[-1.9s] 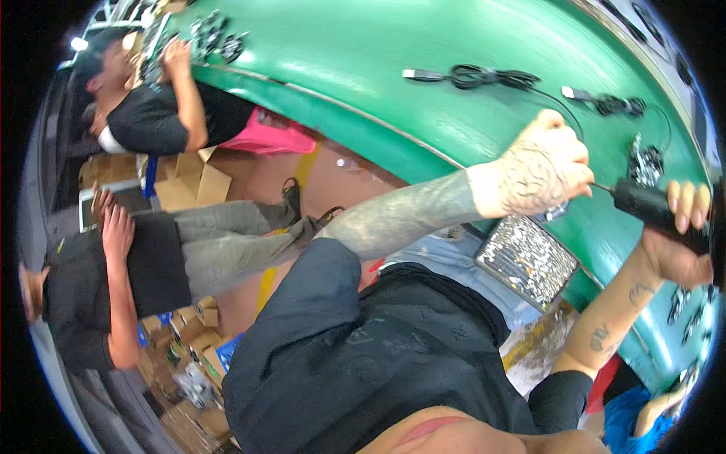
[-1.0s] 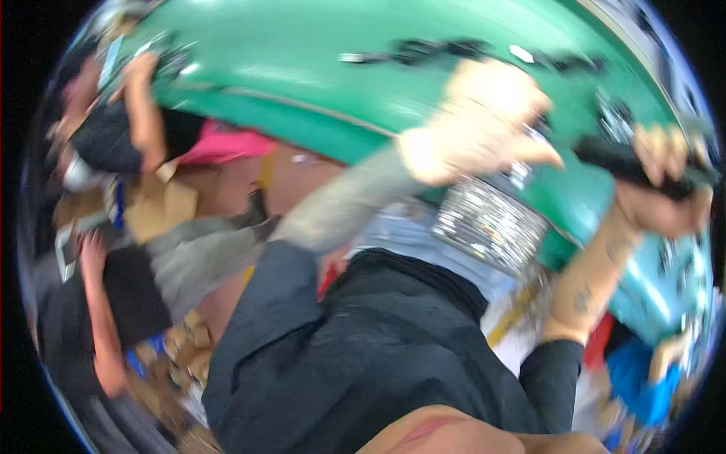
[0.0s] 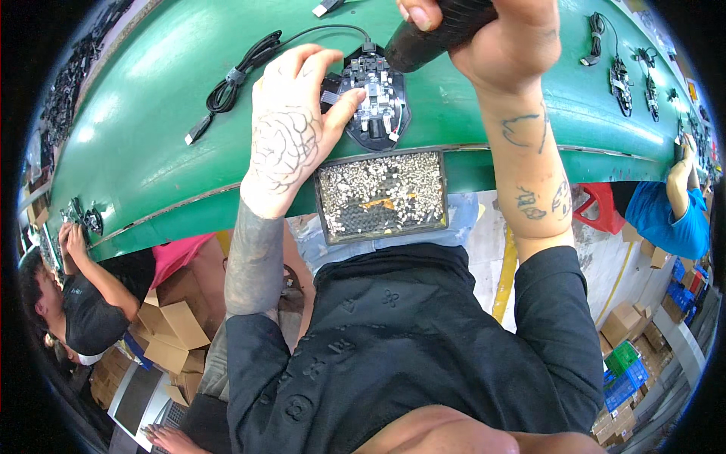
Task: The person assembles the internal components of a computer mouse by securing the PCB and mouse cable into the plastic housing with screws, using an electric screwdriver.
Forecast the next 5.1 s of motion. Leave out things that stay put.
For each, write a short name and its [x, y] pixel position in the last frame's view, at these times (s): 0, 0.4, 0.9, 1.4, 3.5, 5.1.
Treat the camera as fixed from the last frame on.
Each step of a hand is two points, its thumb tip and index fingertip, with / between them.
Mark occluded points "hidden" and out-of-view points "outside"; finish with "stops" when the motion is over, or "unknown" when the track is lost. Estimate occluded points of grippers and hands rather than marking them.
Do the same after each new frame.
black electric screwdriver: [454, 23] [497, 28] [511, 10] [442, 79] hidden [488, 76]
open wired mouse with circuit board: [372, 100] [383, 106] [367, 109] [389, 105] [321, 86] [321, 86]
left hand: [361, 93]/[342, 61] [376, 88]/[371, 75] [353, 87]/[340, 60] [400, 104]/[379, 44] [424, 171]/[414, 142] [399, 164]/[390, 147]

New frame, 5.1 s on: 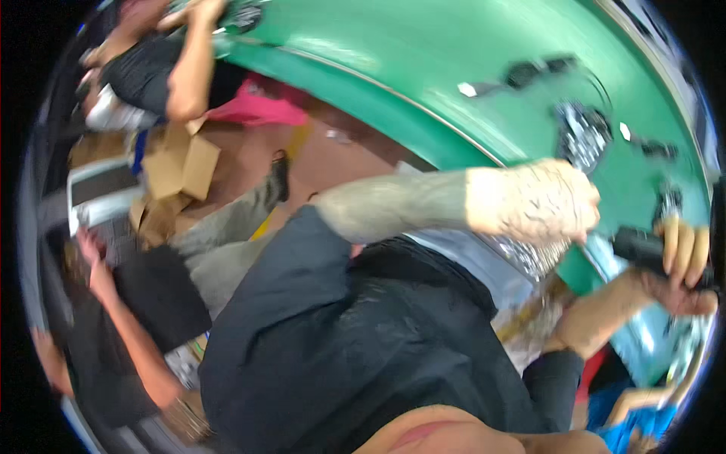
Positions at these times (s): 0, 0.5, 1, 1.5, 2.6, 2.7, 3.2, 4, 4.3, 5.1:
black electric screwdriver: [664, 254] [694, 238] [679, 162] [677, 150] [636, 186] [636, 186] [636, 186] [636, 186] [636, 186] [642, 182]
open wired mouse with circuit board: [583, 136] [583, 136] [581, 159] [578, 166] [561, 134] [561, 132] [581, 143] [580, 157] [568, 146] [585, 164]
left hand: [570, 238]/[573, 223] [579, 130]/[582, 101] [583, 155]/[587, 123] [581, 158]/[584, 126] [558, 124]/[550, 88] [558, 125]/[551, 90] [578, 143]/[574, 97] [577, 154]/[583, 120] [568, 141]/[576, 108] [579, 186]/[584, 131]

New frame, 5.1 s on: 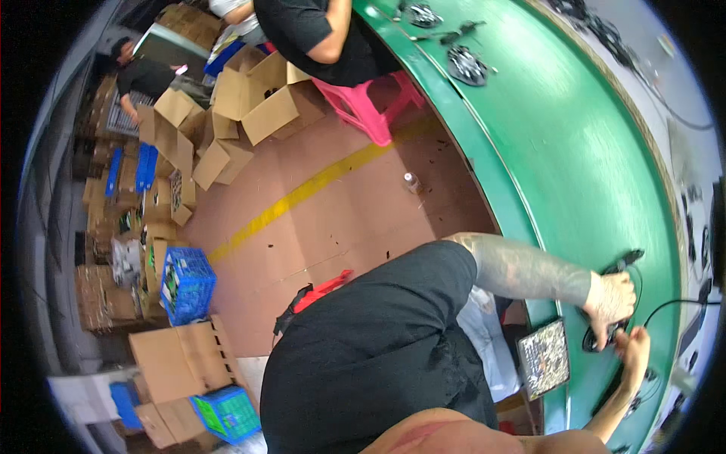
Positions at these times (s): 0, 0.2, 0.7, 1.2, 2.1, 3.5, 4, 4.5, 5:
black electric screwdriver: [635, 359] [635, 359] [635, 358] [657, 386] [636, 400] [642, 388] [642, 381] [647, 389] [649, 389]
open wired mouse with circuit board: [605, 331] [606, 328] [658, 304] stops
left hand: [592, 344]/[615, 308] [585, 342]/[615, 306] [560, 361]/[582, 344] [540, 354]/[549, 341] [568, 368]/[576, 359] [570, 352]/[579, 347] [551, 319]/[574, 307] [534, 322]/[556, 315] [484, 71]/[464, 52]
right hand: [620, 330]/[629, 335] [629, 329]/[636, 335] [630, 349]/[643, 352] unknown

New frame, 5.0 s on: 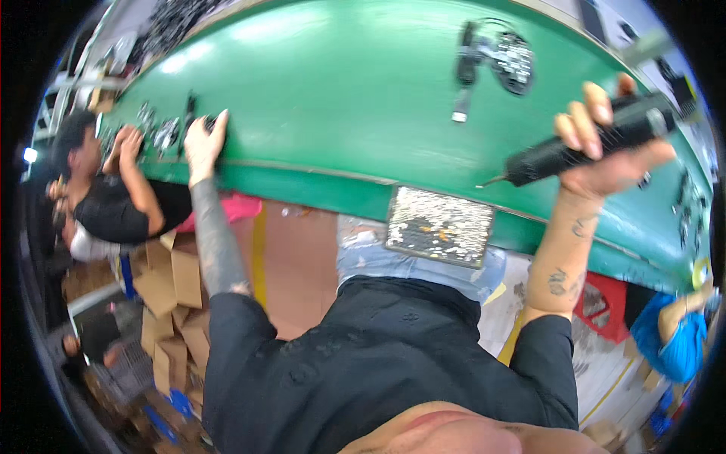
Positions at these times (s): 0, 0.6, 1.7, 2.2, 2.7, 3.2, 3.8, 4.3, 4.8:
black electric screwdriver: [592, 138] [570, 114] [417, 65] [549, 64] [577, 106] [539, 127] [541, 123] [493, 68] [427, 18]
open wired mouse with circuit board: [211, 128] [412, 137] [425, 141] [445, 134] [421, 116] [421, 116] [421, 116] [421, 116] [430, 135]
left hand: [218, 119]/[200, 122] [414, 136]/[408, 107] [413, 135]/[407, 116] [435, 137]/[422, 109] [447, 239]/[447, 219] [450, 207]/[452, 189] [440, 176]/[444, 160] [422, 163]/[423, 143] [408, 135]/[397, 115]
right hand: [672, 172]/[619, 67] [679, 149]/[611, 44] [572, 43]/outside [671, 89]/outside [654, 114]/[604, 49] [650, 124]/[586, 41] [666, 160]/[601, 51] [667, 100]/outside [585, 2]/outside

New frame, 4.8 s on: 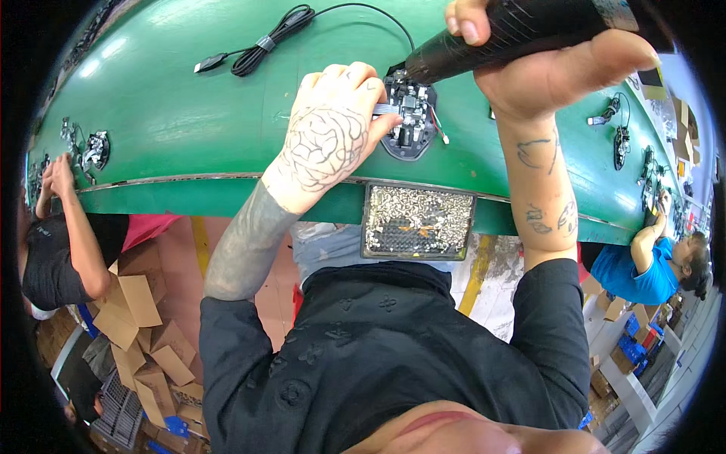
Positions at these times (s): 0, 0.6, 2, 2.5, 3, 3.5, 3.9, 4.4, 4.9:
black electric screwdriver: [528, 28] [511, 21] [489, 88] [489, 88] [489, 88] [489, 88] [526, 101] [621, 96] [585, 141]
open wired mouse with circuit board: [407, 113] [414, 118] [434, 109] [444, 108] [453, 110] [455, 112] [447, 93] [447, 46] [447, 46]
left hand: [392, 120]/[380, 97] [399, 122]/[386, 99] [422, 114]/[406, 97] [431, 112]/[417, 93] [442, 115]/[432, 92] [446, 125]/[430, 96] [430, 118]/[424, 72] [390, 218]/[405, 193] [380, 199]/[386, 196]
right hand: [679, 99]/outside [604, 122]/outside [476, 127]/[486, 119] [461, 88]/[456, 75] [471, 90]/[488, 79] [474, 91]/[492, 83] [479, 78]/[517, 64] [606, 45]/[569, 20] [588, 63]/[529, 55]

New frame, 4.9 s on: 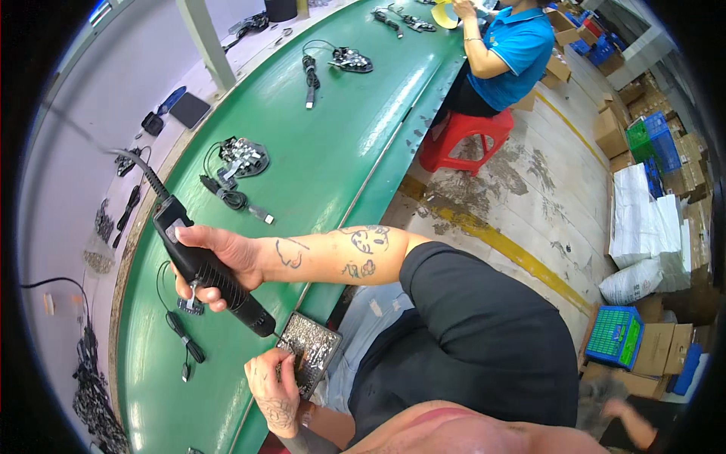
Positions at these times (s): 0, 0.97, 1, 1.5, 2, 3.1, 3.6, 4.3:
black electric screwdriver: [212, 267] [207, 256] [208, 254] [207, 262] [203, 341] [172, 375] [198, 350] [201, 304]
left hand: [290, 358]/[286, 356] [270, 347]/[255, 336] [268, 347]/[253, 336] [260, 351]/[252, 337] [297, 338]/[283, 325] [249, 392]/[243, 377] [246, 384]/[239, 359] [261, 380]/[244, 362]
right hand: [180, 216]/[181, 269] [176, 220]/[163, 243] [175, 220]/[165, 242] [173, 232]/[160, 248] [226, 193]/[188, 206] [202, 244]/[166, 306] [191, 375]/[200, 373] [174, 288]/[196, 324]

